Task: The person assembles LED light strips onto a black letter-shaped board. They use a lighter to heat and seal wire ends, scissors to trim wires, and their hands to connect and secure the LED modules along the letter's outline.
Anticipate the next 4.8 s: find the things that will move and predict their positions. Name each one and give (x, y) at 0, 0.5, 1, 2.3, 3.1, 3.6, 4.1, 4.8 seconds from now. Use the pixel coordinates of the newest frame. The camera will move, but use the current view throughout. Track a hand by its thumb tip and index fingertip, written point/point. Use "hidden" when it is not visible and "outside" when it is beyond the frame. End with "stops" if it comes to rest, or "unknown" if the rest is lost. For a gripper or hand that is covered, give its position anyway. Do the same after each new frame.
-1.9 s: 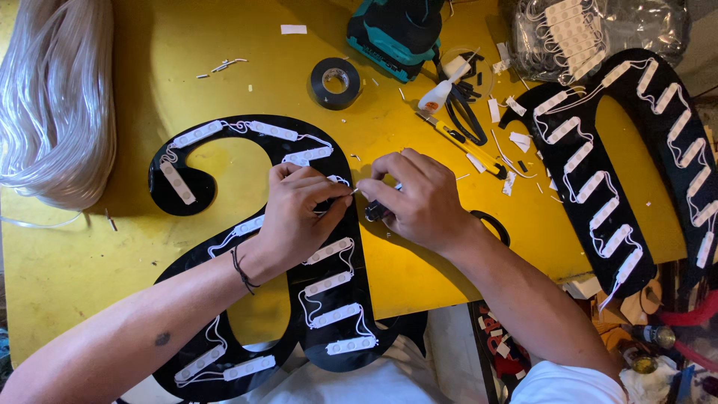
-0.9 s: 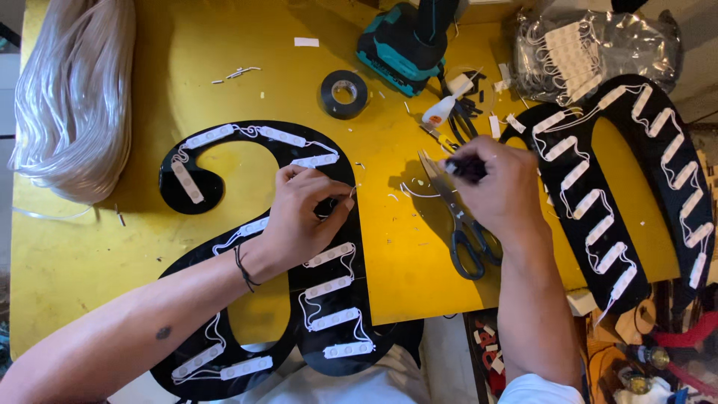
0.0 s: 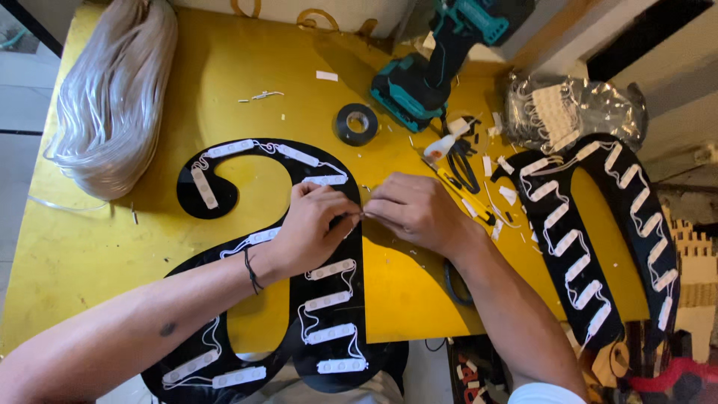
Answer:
left hand: (353, 216)/(357, 223) (363, 218)/(363, 221) (368, 225)/(364, 226) (362, 223)/(364, 227) stops
right hand: (361, 210)/(371, 214) (374, 214)/(370, 207) (375, 211)/(388, 230) (376, 218)/(391, 229) (391, 203)/(400, 221) (375, 214)/(386, 223) (373, 220)/(376, 219) (387, 206)/(381, 207)

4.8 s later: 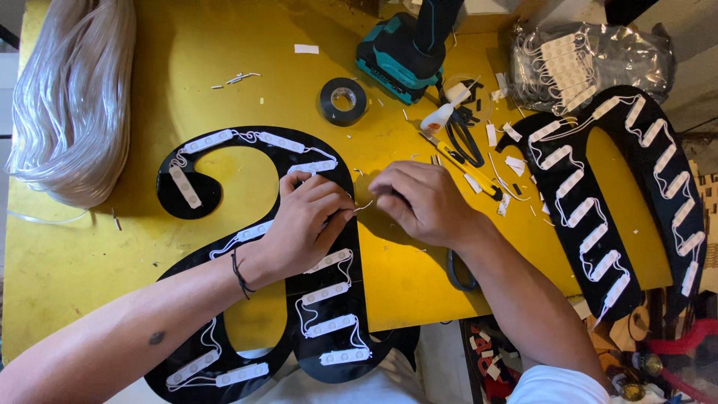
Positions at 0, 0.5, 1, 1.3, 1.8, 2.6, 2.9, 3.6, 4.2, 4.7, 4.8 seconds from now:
white LED module wire leads: (361, 208) (363, 212) (360, 211) (353, 189) (338, 211) (343, 213) (345, 197) (351, 205) stops
left hand: (351, 209)/(353, 215) (354, 211)/(354, 217) (353, 212)/(354, 216) (350, 210)/(357, 193) (305, 243)/(311, 230) (340, 206)/(342, 204) (343, 207)/(345, 202) (341, 211)/(344, 213) stops
right hand: (375, 197)/(372, 196) (367, 200)/(377, 214) (363, 206)/(376, 208) (382, 183)/(392, 202) (353, 218)/(344, 215) (355, 223)/(342, 227) (354, 195)/(339, 191) (354, 212)/(352, 200) (359, 191)/(372, 211) (349, 201)/(357, 206) (349, 200)/(366, 209)

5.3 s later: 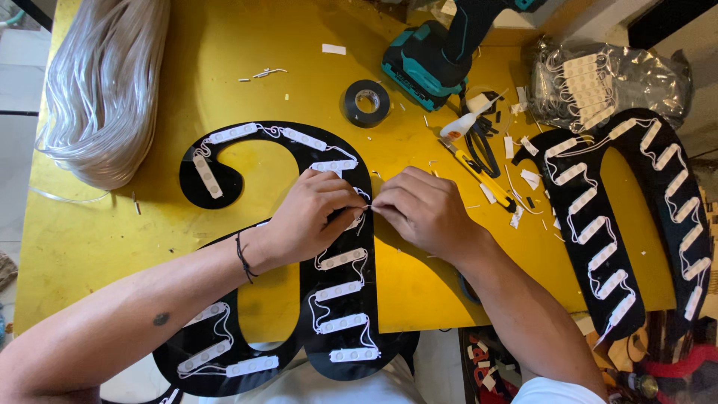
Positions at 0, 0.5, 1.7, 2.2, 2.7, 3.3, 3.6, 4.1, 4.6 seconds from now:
white LED module wire leads: (368, 205) (371, 204) (355, 206) (334, 204) (311, 211) (309, 209) (314, 209) (314, 210) (319, 207)
left hand: (361, 210)/(364, 210) (360, 211)/(361, 213) (321, 232)/(307, 214) (303, 217)/(299, 218) (303, 221)/(300, 220) (306, 220)/(303, 220) stops
right hand: (370, 202)/(377, 203) (394, 179)/(389, 187) (375, 187)/(372, 184) (333, 206)/(327, 200) (307, 206)/(316, 212) (314, 203)/(301, 205) (314, 203)/(336, 213) (314, 205)/(315, 207) (321, 196)/(317, 199)

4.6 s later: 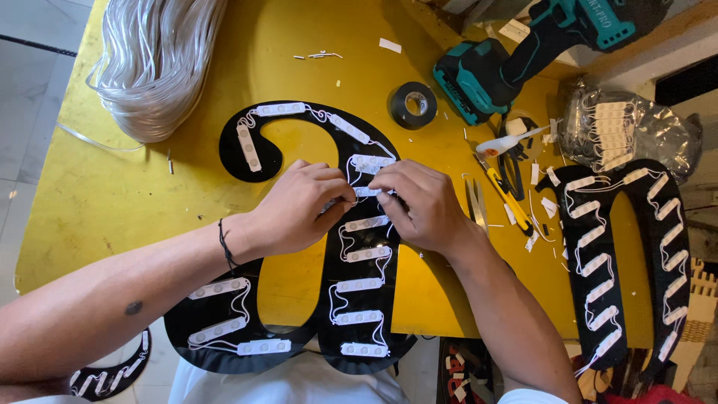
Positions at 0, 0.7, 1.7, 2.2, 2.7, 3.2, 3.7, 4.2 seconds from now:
right hand: (376, 189)/(368, 191) (364, 202)/(364, 194) (359, 196)/(365, 201) (366, 203)/(367, 192) (381, 191)/(372, 188) (378, 198)/(385, 208) (413, 161)/(419, 153) (383, 199)/(382, 200)

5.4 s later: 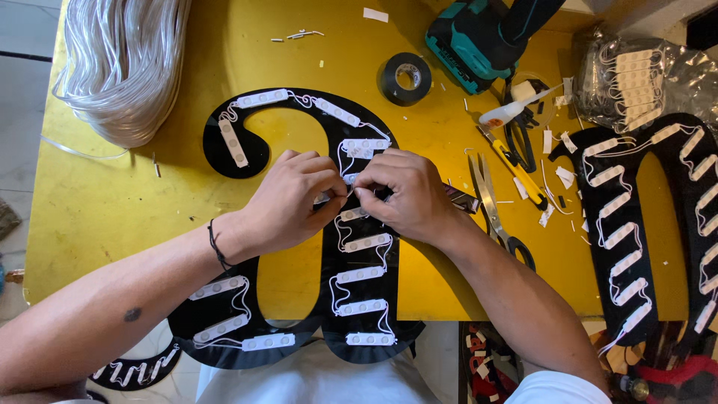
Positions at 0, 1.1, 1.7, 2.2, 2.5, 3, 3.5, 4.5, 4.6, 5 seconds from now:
left hand: (343, 203)/(337, 202) (342, 211)/(335, 209) (351, 204)/(341, 189) (341, 191)/(336, 186) (340, 198)/(336, 191) (347, 204)/(340, 198) (345, 192)/(338, 195) (344, 198)/(338, 196) (346, 199)/(340, 197) (343, 187)/(341, 193)
right hand: (359, 186)/(357, 192) (360, 188)/(378, 197) (378, 155)/(372, 156) (366, 172)/(362, 168) (356, 183)/(354, 175) (366, 168)/(382, 190) (354, 180)/(356, 186) (353, 184)/(367, 195) (353, 186)/(371, 198) (352, 185)/(349, 185)

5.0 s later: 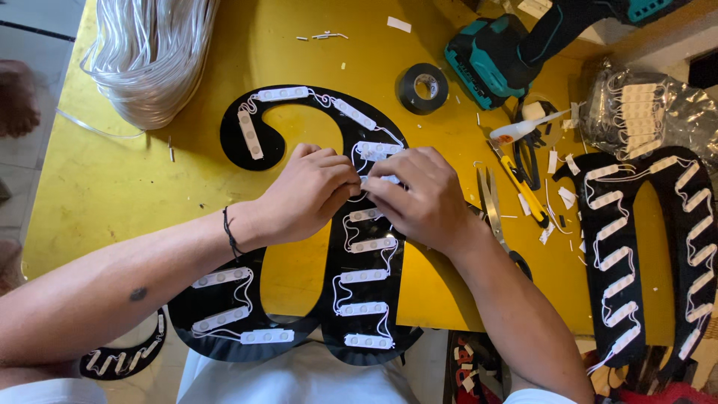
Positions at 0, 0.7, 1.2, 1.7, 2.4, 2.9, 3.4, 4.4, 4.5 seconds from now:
black-handled scissors: (494, 220) (494, 220) (494, 220) (494, 220) (494, 220) (494, 220) (494, 220) (503, 232) (498, 228)
loose strand of clear cable: (99, 132) (99, 132) (99, 132) (99, 132) (99, 132) (99, 132) (99, 132) outside outside
left hand: (356, 188)/(354, 193) (357, 187)/(354, 193) (359, 189)/(354, 191) (358, 188)/(354, 191) (347, 181)/(346, 175) (45, 52)/(50, 28) (63, 232)/(75, 211) outside outside
right hand: (368, 186)/(365, 185) (365, 194)/(367, 176) (367, 182)/(374, 189) (366, 182)/(371, 186) (441, 150)/(422, 149) (446, 153)/(436, 146) (583, 195)/(571, 183) (494, 286)/(508, 257) (492, 286)/(494, 262)

